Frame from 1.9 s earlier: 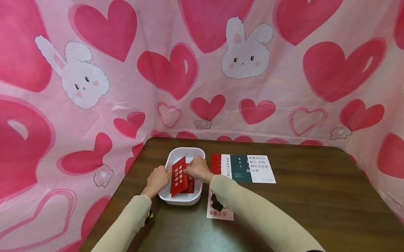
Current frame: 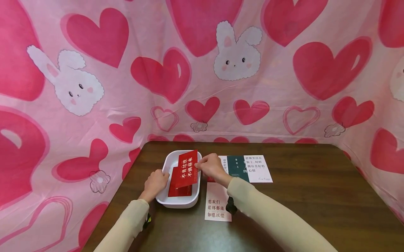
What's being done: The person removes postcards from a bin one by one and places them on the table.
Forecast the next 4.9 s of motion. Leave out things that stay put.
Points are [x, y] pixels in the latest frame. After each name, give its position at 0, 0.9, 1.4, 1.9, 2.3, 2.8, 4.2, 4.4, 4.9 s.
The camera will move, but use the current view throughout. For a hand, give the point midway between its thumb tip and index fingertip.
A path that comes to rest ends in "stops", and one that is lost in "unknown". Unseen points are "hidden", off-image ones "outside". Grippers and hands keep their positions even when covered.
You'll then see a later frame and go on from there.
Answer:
red postcard with large white characters: [187, 169] [198, 173] [208, 180] [219, 190] [226, 197] [227, 202] [229, 202] stops
right hand: [195, 166] [208, 172] [219, 180] [231, 192] [238, 198] [240, 202] [242, 206] stops

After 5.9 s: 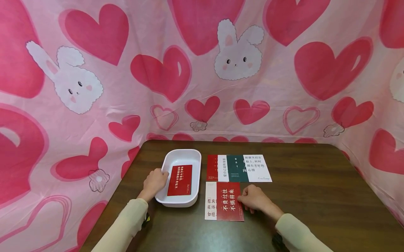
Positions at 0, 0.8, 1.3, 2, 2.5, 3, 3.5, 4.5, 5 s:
red postcard with large white characters: [230, 202] [228, 202] [221, 208] stops
right hand: [241, 204] [241, 204] [243, 201] [242, 183] [234, 171] [215, 157] [194, 153] [178, 173] [179, 171]

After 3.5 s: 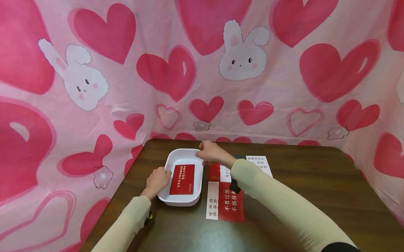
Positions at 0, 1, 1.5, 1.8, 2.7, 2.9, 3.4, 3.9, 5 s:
red postcard with small white text: [182, 179] [180, 179] [178, 179] [178, 179] [176, 179] [176, 178] [176, 178] [179, 173] [185, 169]
right hand: [197, 152] [181, 172] [182, 170] [181, 169] [181, 176] [181, 177] [182, 176] [186, 171] [194, 166]

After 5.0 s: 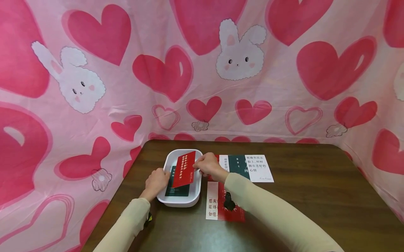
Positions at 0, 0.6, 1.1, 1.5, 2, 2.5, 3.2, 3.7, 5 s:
red postcard with small white text: [184, 169] [186, 170] [189, 171] [194, 171] [202, 175] [209, 179] [221, 185] [231, 191] [243, 202]
right hand: [192, 167] [196, 166] [199, 168] [205, 169] [214, 173] [220, 178] [234, 185] [243, 192] [254, 202]

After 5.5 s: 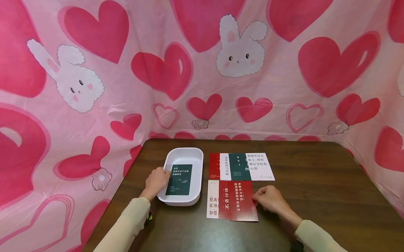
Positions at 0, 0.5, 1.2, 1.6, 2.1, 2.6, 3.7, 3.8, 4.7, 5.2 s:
right hand: [255, 201] [255, 201] [255, 201] [254, 200] [254, 200] [255, 200] [255, 185] [253, 180] [221, 152] [201, 152]

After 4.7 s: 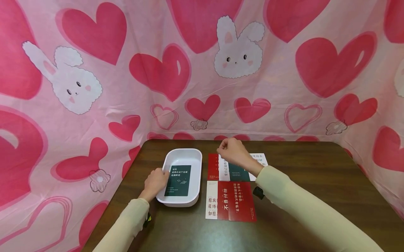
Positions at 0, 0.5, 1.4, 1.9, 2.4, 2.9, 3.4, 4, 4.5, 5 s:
dark green postcard with small white text: [178, 181] [178, 181] [178, 180] [176, 179] [176, 179] [173, 178] [175, 177] [178, 175] [182, 174] [186, 173]
right hand: [220, 152] [199, 153] [183, 172] [181, 172] [180, 169] [179, 173] [181, 175] [185, 172] [189, 170] [193, 170]

